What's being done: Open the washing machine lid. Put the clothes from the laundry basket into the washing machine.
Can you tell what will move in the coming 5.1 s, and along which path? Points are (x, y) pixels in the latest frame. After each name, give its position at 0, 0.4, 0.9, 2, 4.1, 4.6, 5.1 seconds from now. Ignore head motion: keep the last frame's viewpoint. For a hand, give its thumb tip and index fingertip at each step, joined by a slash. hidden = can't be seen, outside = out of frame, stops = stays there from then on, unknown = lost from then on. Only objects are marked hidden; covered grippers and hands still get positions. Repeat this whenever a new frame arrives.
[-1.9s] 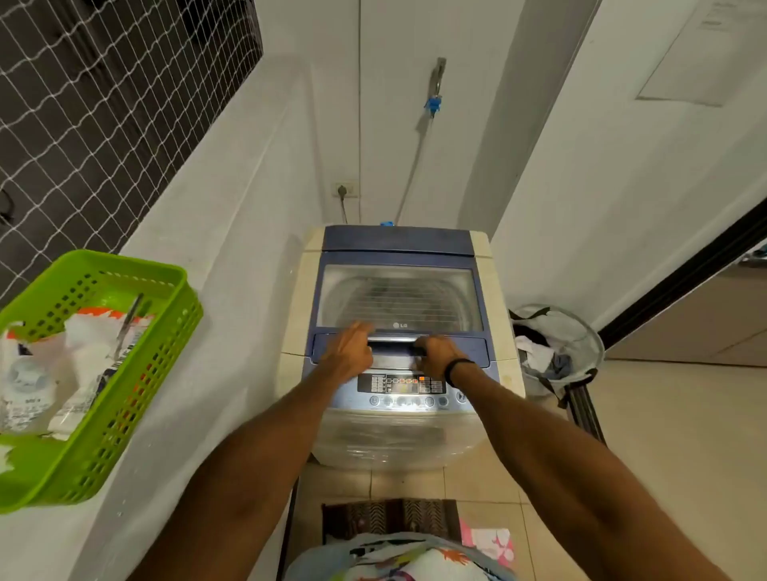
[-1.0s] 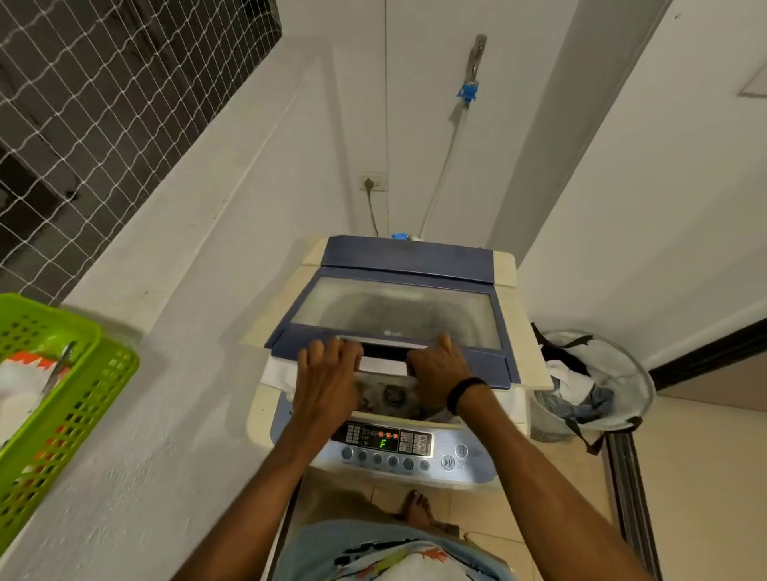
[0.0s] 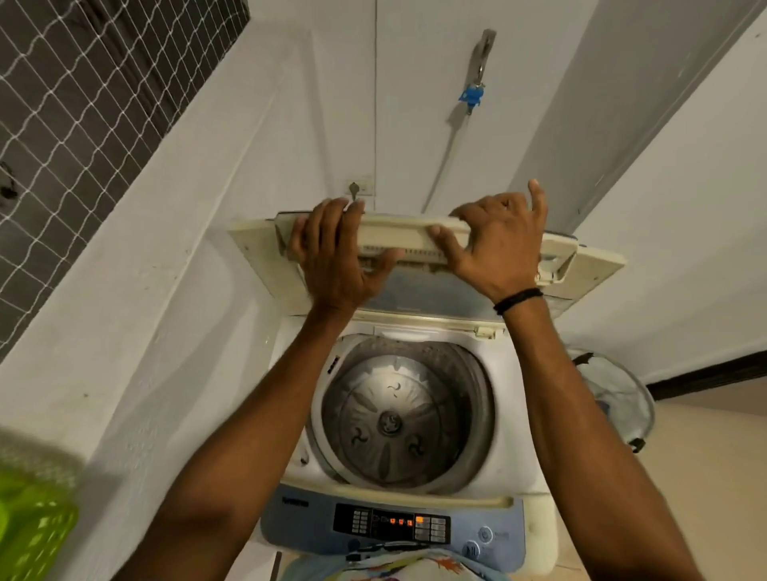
washing machine lid: (419, 270) (417, 253) (416, 260) (406, 269) stops
white garment: (567, 399) (567, 399) (567, 399) (567, 399) (629, 386) (646, 394) (567, 387)
left hand: (394, 239)/(356, 199) (397, 200)/(362, 168) (392, 221)/(351, 181) (577, 492)/(569, 468) (623, 390)/(620, 405) unknown
right hand: (438, 217)/(456, 219) (446, 178)/(454, 188) (444, 238)/(480, 200) (639, 508)/(640, 481) (687, 382)/(678, 380) (754, 390)/(732, 393) (649, 378)/(652, 384)

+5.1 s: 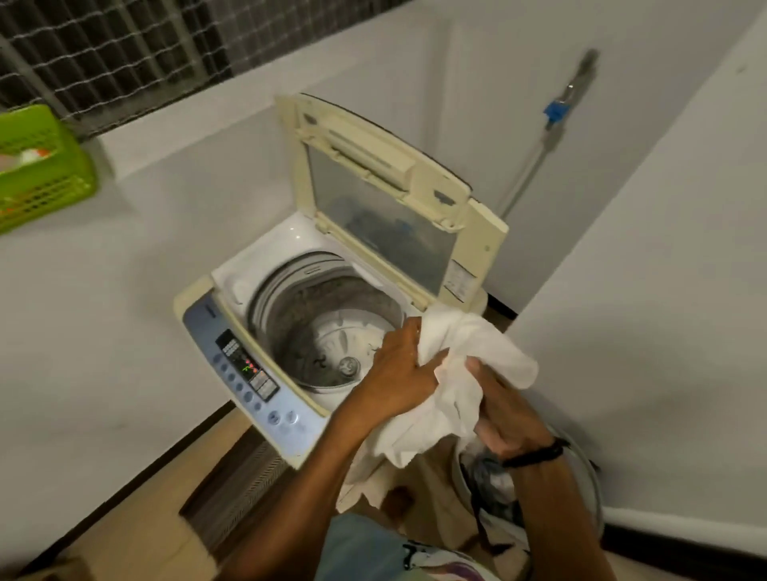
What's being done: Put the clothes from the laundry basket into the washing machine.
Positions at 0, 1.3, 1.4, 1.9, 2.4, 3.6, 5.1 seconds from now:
white garment: (449, 386) (344, 352) (344, 352) (344, 352) (344, 352) (344, 352) hidden
grey-blue garment: (526, 493) (526, 493) (526, 493) (526, 493) (512, 479) (594, 480) (341, 293)
left hand: (451, 353)/(432, 320) (437, 403)/(441, 393) (456, 420)/(458, 411) (504, 464)/(503, 460) (490, 468)/(491, 465) (544, 436)/(542, 437) (312, 291)/(316, 282)
right hand: (457, 361)/(450, 362) (471, 427)/(465, 432) (483, 451)/(481, 455) (523, 513)/(525, 523) (529, 480)/(538, 479) (673, 534)/(667, 531) (348, 264)/(337, 273)

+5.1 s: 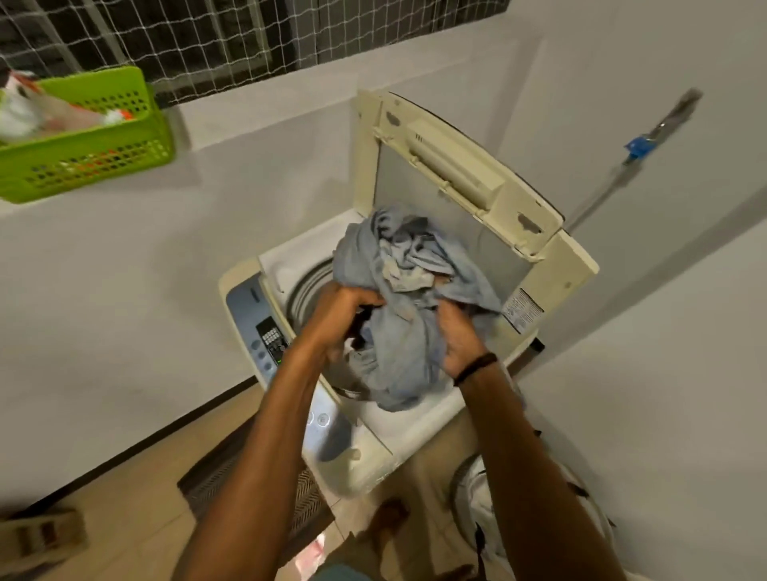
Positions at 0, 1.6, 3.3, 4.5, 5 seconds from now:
white cloth: hidden (514, 487) (440, 332) hidden hidden
blue and grey garment: hidden hidden hidden (530, 479) (491, 485)
left hand: (381, 300)/(383, 290) (500, 498)/(498, 494) (396, 343)/(401, 333) (517, 502)/(518, 502) (485, 489)/(484, 480)
right hand: (414, 276)/(397, 282) (502, 520)/(506, 521) (462, 311)/(478, 296) (526, 538)/(519, 540) (473, 499)/(479, 501)

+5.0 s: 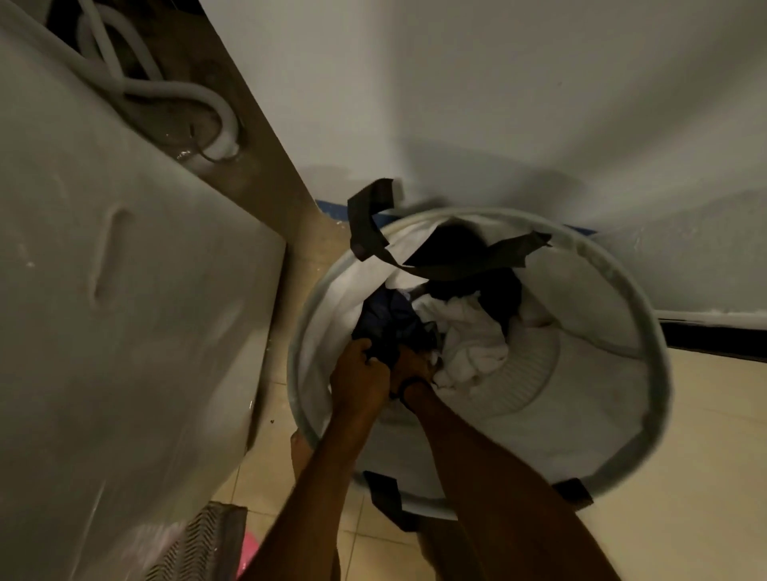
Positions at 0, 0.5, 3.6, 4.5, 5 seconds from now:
blue and grey garment: (389, 326) (505, 374) hidden outside outside
left hand: (369, 363)/(364, 341) (369, 354)/(370, 382) unknown
right hand: (382, 360)/(396, 349) (534, 448)/(532, 436) unknown

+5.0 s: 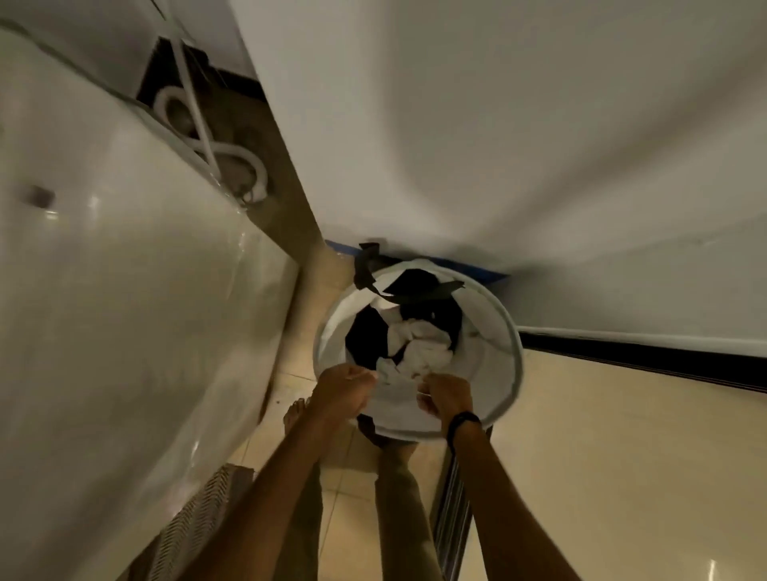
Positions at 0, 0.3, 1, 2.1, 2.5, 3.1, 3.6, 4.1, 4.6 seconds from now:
black clothes: (422, 305) (424, 297) (420, 364) (472, 445) (393, 521) hidden hidden outside outside
left hand: (377, 373)/(375, 379) (390, 342)/(391, 344) (405, 340)/(409, 355) (367, 466)/(344, 382) unknown
right hand: (426, 381)/(424, 386) (425, 317)/(454, 309) (442, 406)/(433, 426) (513, 490)/(511, 500) unknown

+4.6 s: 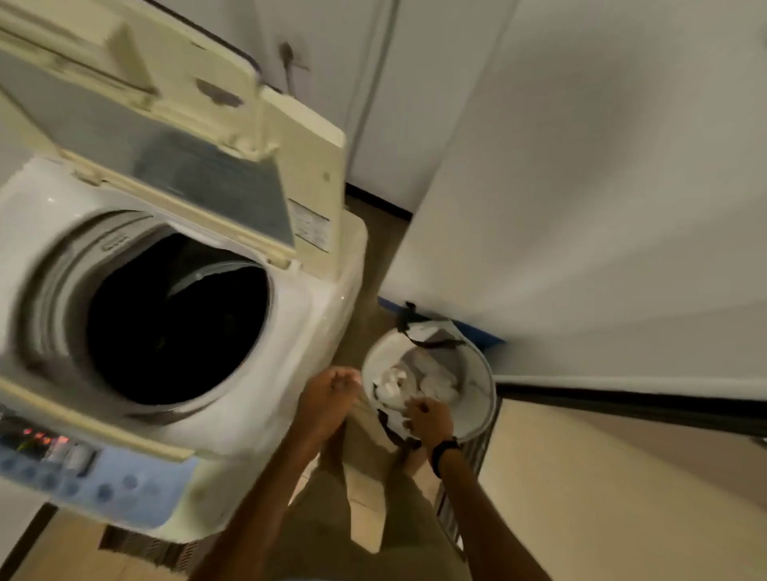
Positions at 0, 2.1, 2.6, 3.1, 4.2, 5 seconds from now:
crumpled white garment: (398, 385) hidden (359, 309) (182, 322) hidden (207, 313)
off-white cloth: (437, 381) (437, 381) hidden hidden (433, 373) (473, 369)

